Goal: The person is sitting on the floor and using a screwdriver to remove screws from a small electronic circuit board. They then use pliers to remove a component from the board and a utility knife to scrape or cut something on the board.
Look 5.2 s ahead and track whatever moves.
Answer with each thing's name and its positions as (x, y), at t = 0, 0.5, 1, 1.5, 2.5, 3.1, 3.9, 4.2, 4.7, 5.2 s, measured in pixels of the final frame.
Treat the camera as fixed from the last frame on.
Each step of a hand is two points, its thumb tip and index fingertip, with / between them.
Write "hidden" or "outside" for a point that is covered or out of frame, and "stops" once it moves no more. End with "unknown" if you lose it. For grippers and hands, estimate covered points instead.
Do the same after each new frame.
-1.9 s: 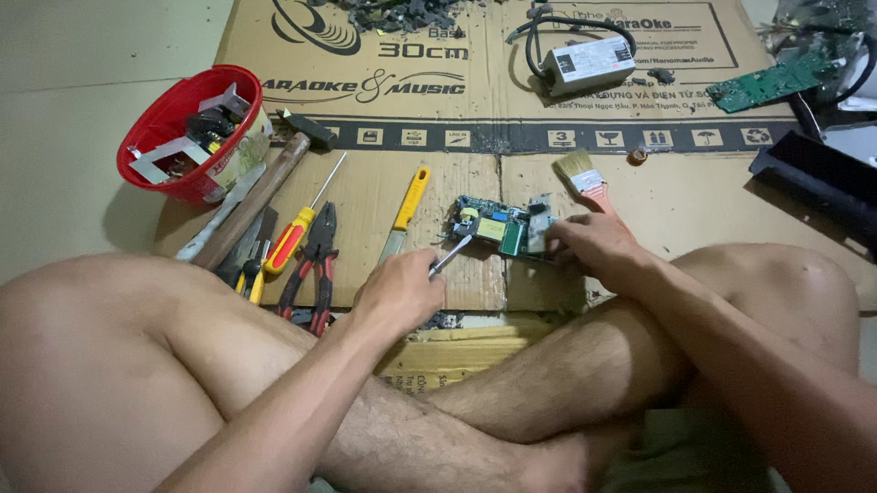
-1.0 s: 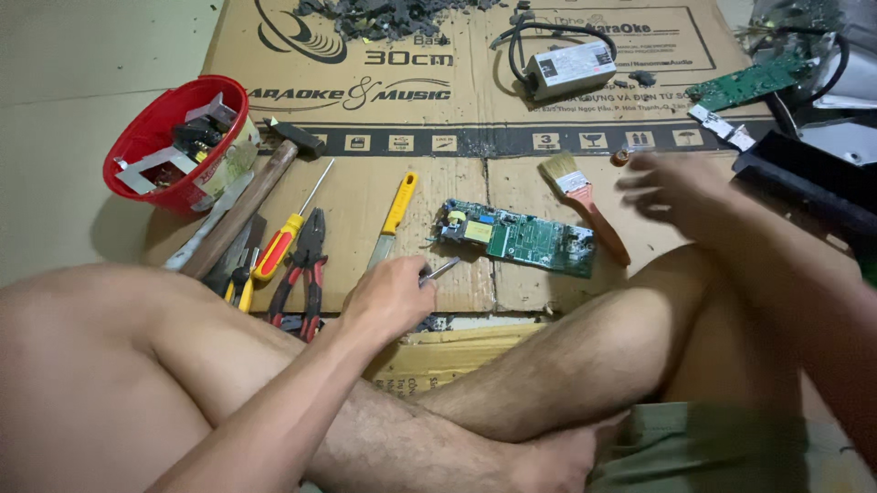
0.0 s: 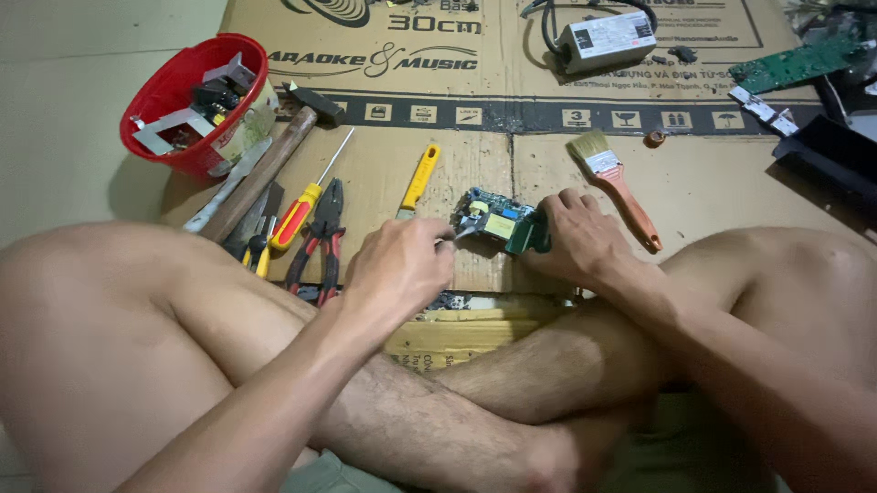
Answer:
slim metal screwdriver: (454, 237) (456, 233) (458, 234) (458, 234) hidden (467, 238) (469, 227) (466, 229) (462, 232) (472, 224)
left hand: (448, 261)/(458, 259) (447, 250)/(444, 254) (446, 257)/(452, 272) (444, 258)/(447, 261) (442, 264)/(451, 242) (455, 260)/(457, 259) (469, 244)/(476, 243) (475, 234)/(478, 238) (471, 248)/(471, 258) (474, 242)/(463, 251)
right hand: (526, 254)/(542, 212) (494, 245)/(512, 200) (473, 261)/(521, 213) (476, 261)/(519, 220) (480, 253)/(520, 218) (479, 260)/(519, 220) (476, 259)/(518, 218) (477, 264)/(519, 223) (477, 250)/(520, 218) (482, 251)/(519, 217)

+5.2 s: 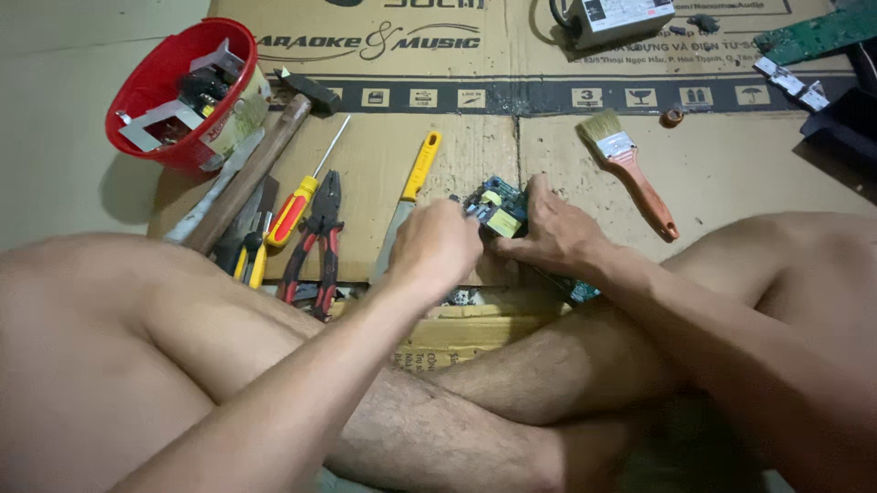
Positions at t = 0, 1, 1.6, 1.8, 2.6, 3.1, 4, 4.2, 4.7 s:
left hand: (478, 235)/(467, 244) (478, 245)/(475, 262) (460, 221)/(471, 239) (475, 233)/(470, 254) (461, 219)/(469, 227) (479, 239)/(486, 222) (461, 199)/(456, 194) (448, 219)/(451, 233) (458, 218)/(442, 211)
right hand: (487, 243)/(526, 206) (484, 245)/(528, 209) (486, 242)/(527, 204) (486, 250)/(527, 207) (497, 248)/(530, 194) (493, 249)/(528, 200) (489, 244)/(513, 199) (489, 247)/(512, 201) (483, 252)/(504, 205)

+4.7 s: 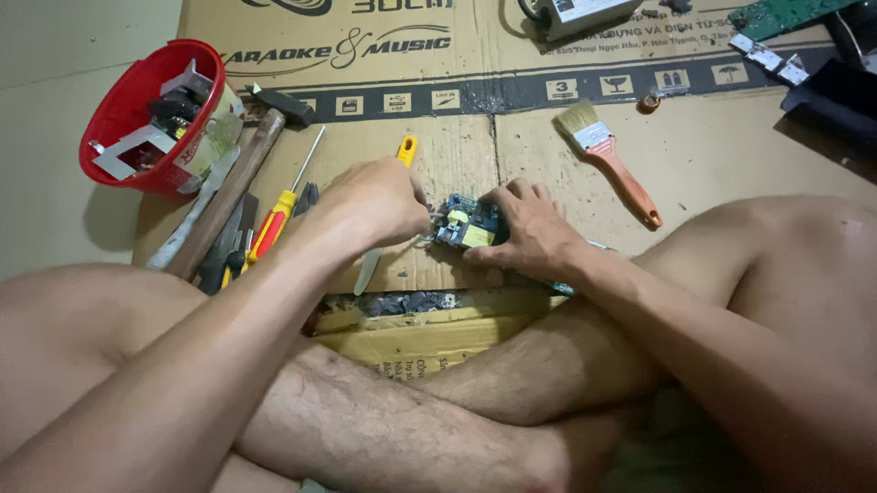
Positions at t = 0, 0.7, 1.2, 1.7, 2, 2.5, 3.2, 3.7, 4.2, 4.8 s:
slim metal screwdriver: (433, 214) (436, 212) (436, 217) (438, 222) (439, 226) hidden hidden hidden (448, 222) (435, 248)
left hand: (431, 224)/(417, 218) (433, 212)/(433, 218) (425, 230)/(434, 222) (436, 216)/(439, 220) (437, 240)/(445, 243) (435, 229)/(439, 231) (442, 211)/(441, 218) (442, 197)/(439, 196) (438, 248)/(442, 243) (437, 274)/(449, 265)
right hand: (465, 254)/(484, 205) (466, 255)/(485, 208) (466, 255)/(487, 205) (468, 253)/(486, 204) (466, 250)/(486, 203) (466, 247)/(486, 202) (469, 264)/(493, 205) (462, 269)/(495, 216) (457, 263)/(496, 217) (480, 257)/(504, 209)

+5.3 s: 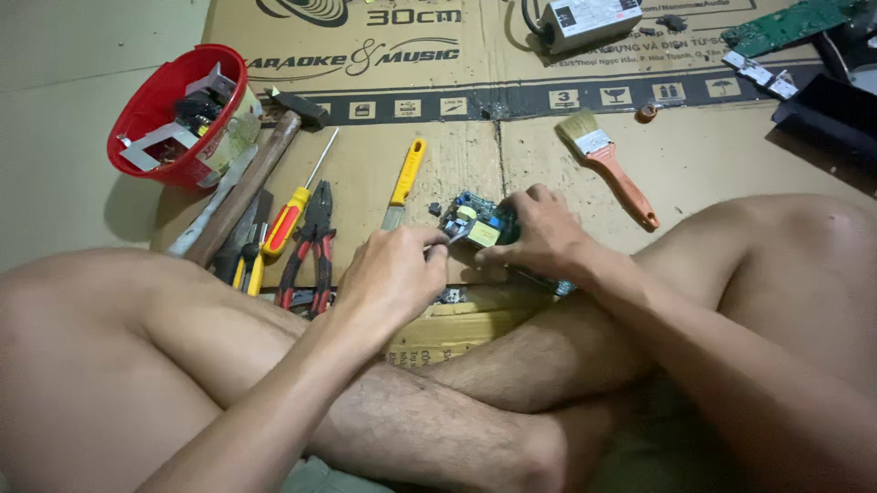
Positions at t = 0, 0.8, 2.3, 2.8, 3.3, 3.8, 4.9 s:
slim metal screwdriver: (448, 241) (462, 240) hidden hidden (449, 221) hidden hidden
left hand: (443, 260)/(457, 259) (453, 250)/(461, 240) (463, 259)/(469, 262) (466, 224)/(454, 219) (440, 217)/(439, 222) (445, 246)/(424, 247) (459, 242)/(434, 229)
right hand: (475, 254)/(507, 209) (484, 250)/(508, 209) (485, 249)/(505, 211) (481, 251)/(501, 213) (493, 266)/(513, 227) (495, 265)/(514, 227) (510, 272)/(519, 227)

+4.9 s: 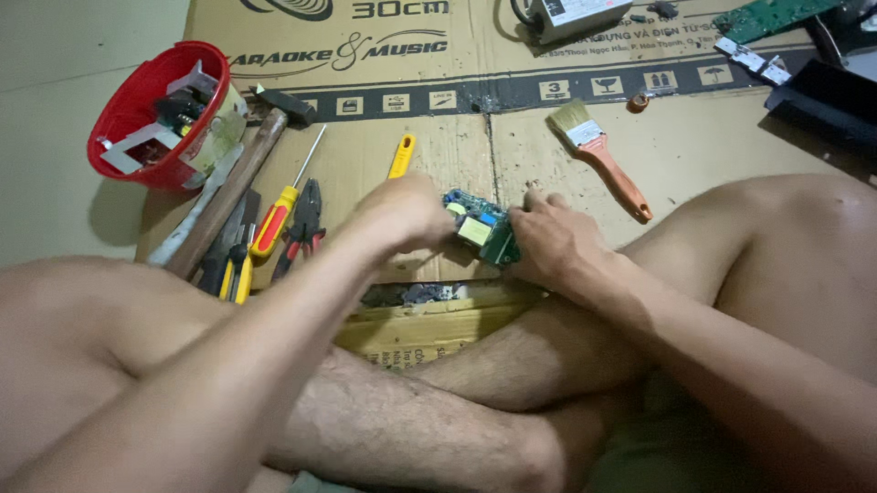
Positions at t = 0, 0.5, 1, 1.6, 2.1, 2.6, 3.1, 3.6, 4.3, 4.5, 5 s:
slim metal screwdriver: hidden (437, 224) (433, 225) (427, 225) (426, 222) (426, 218) (425, 215) (421, 230) (417, 237) (418, 235) (428, 226)
left hand: (452, 239)/(428, 227) (435, 250)/(445, 259) (435, 239)/(438, 237) (409, 222)/(402, 239) (456, 201)/(452, 200) (436, 191)/(442, 201) (410, 224)/(408, 231) (415, 252)/(407, 259) (401, 260)/(404, 254) (407, 258)/(408, 259) (401, 251)/(408, 255)
right hand: (505, 268)/(515, 222) (514, 275)/(522, 226) (515, 272)/(521, 223) (500, 266)/(516, 216) (501, 256)/(516, 203) stops

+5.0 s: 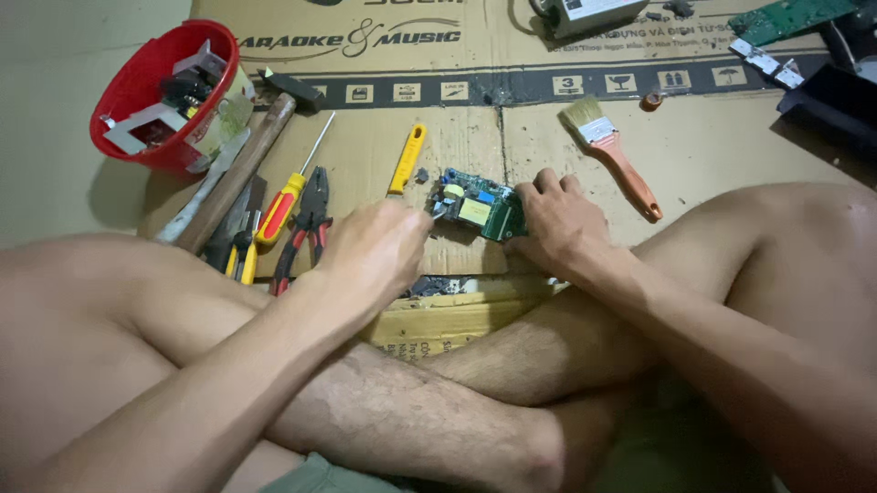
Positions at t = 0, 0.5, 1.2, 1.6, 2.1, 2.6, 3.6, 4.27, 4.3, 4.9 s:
slim metal screwdriver: (434, 216) (433, 223) (427, 214) (429, 262) (427, 220) (424, 228) (423, 241) (426, 222) stops
left hand: (406, 241)/(413, 245) (404, 246)/(418, 251) (400, 243)/(412, 250) (411, 265)/(422, 276) (412, 240)/(422, 241) (414, 248)/(410, 256) (414, 266)/(416, 282) (419, 237)/(422, 250) (419, 237)/(422, 249) (420, 228)/(421, 238)
right hand: (509, 245)/(524, 196) (508, 248)/(523, 200) (512, 247)/(527, 200) (513, 246)/(527, 200) (511, 247)/(527, 194) (503, 227)/(523, 206) (498, 211)/(514, 189) (477, 235)/(487, 197) stops

